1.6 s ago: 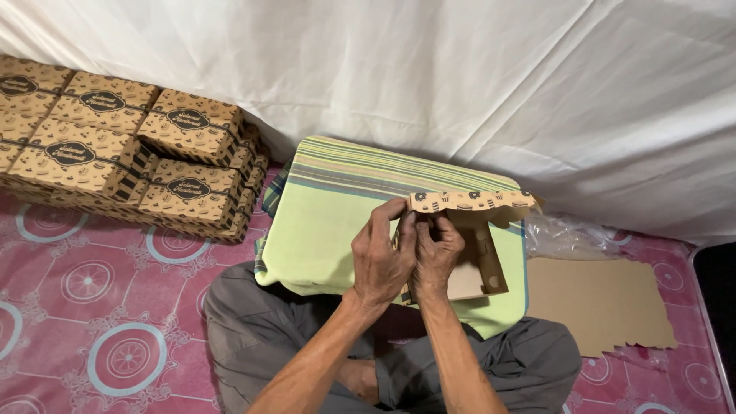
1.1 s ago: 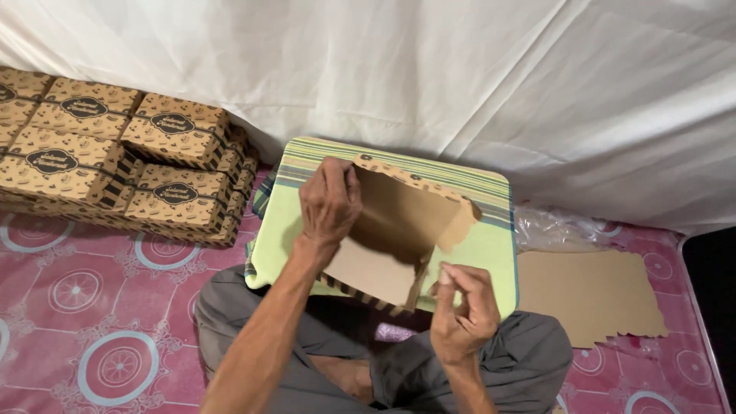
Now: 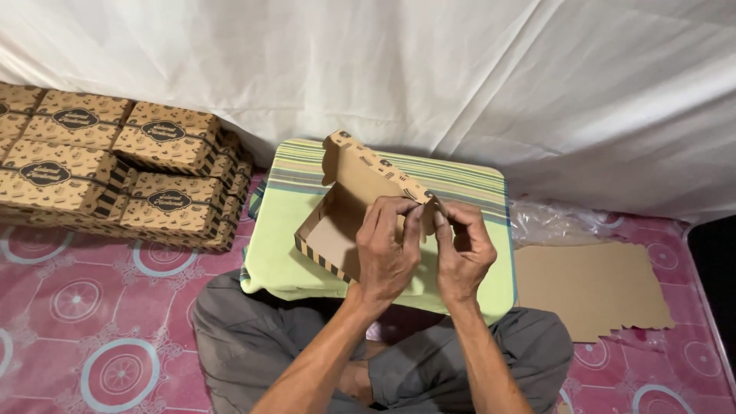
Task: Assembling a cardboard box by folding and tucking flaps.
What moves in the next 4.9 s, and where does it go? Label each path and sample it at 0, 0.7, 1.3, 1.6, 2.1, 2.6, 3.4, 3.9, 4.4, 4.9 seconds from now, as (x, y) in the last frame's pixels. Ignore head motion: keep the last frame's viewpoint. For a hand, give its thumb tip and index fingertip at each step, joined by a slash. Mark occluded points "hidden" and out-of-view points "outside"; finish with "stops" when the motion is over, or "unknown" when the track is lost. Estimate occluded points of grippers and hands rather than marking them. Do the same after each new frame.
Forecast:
left hand: (420, 207)/(419, 205) (419, 209)/(419, 207) (417, 214)/(415, 217) (419, 216)/(419, 219) (413, 214)/(414, 213) (414, 220)/(416, 220) (404, 219)/(412, 217) (418, 212)/(418, 217) (420, 209)/(422, 213) (428, 205)/(428, 205)
right hand: (438, 213)/(440, 207) (444, 212)/(435, 211) (430, 213)/(432, 213) (430, 213)/(433, 213) (436, 219)/(432, 219) (430, 222)/(427, 217) (425, 221)/(427, 214) (431, 221)/(433, 213) (435, 225)/(437, 220) (432, 230)/(434, 215)

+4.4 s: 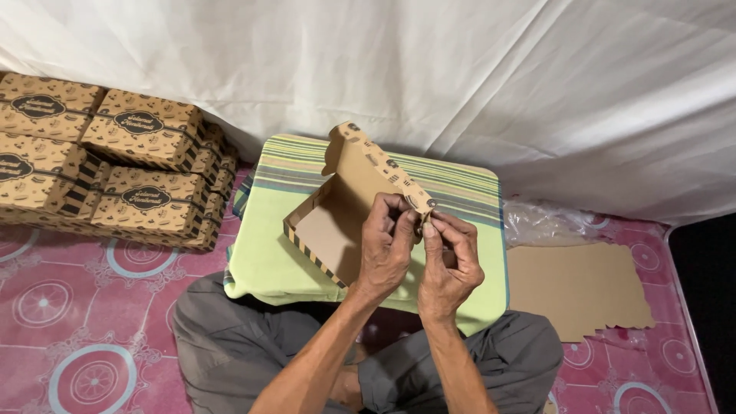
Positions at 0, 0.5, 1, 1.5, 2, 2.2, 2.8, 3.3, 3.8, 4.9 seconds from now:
patterned brown cardboard box: (354, 209) (363, 206) (366, 235) (405, 243) (402, 223) (399, 232) (388, 238) stops
left hand: (414, 210)/(416, 214) (422, 205)/(422, 206) (413, 220)/(418, 220) (368, 215)/(334, 186) (344, 179)/(350, 140) (353, 193)/(378, 168) (331, 265)/(350, 240) (336, 274)/(348, 246) (339, 275)/(358, 251) (362, 270)/(371, 261)
right hand: (430, 226)/(432, 222) (426, 232)/(429, 217) (440, 212)/(451, 200) (482, 200)/(478, 182) (476, 197)/(476, 176) (467, 210)/(462, 188) (437, 273)/(426, 249) (429, 278)/(425, 257) (430, 283)/(430, 264) (407, 275)/(396, 261)

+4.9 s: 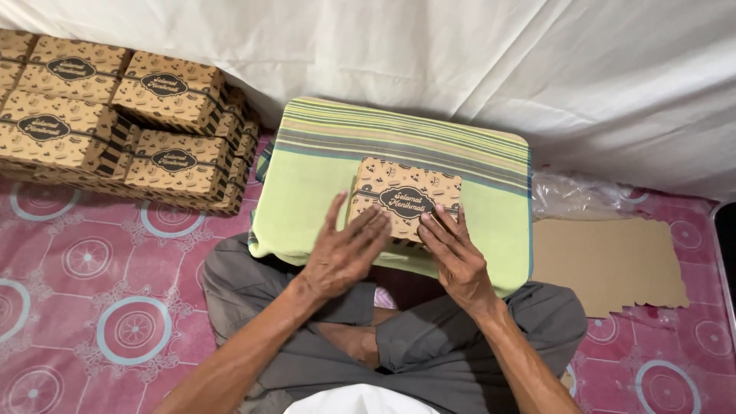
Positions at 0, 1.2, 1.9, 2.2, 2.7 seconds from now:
left hand: (380, 236)/(390, 227) (363, 168)/(350, 192) (440, 176)/(433, 168) (442, 168)/(432, 176) (426, 166)/(421, 168)
right hand: (427, 242)/(416, 227) (425, 241)/(414, 225) (430, 244)/(413, 224) (444, 228)/(441, 205) (453, 173)/(440, 171)

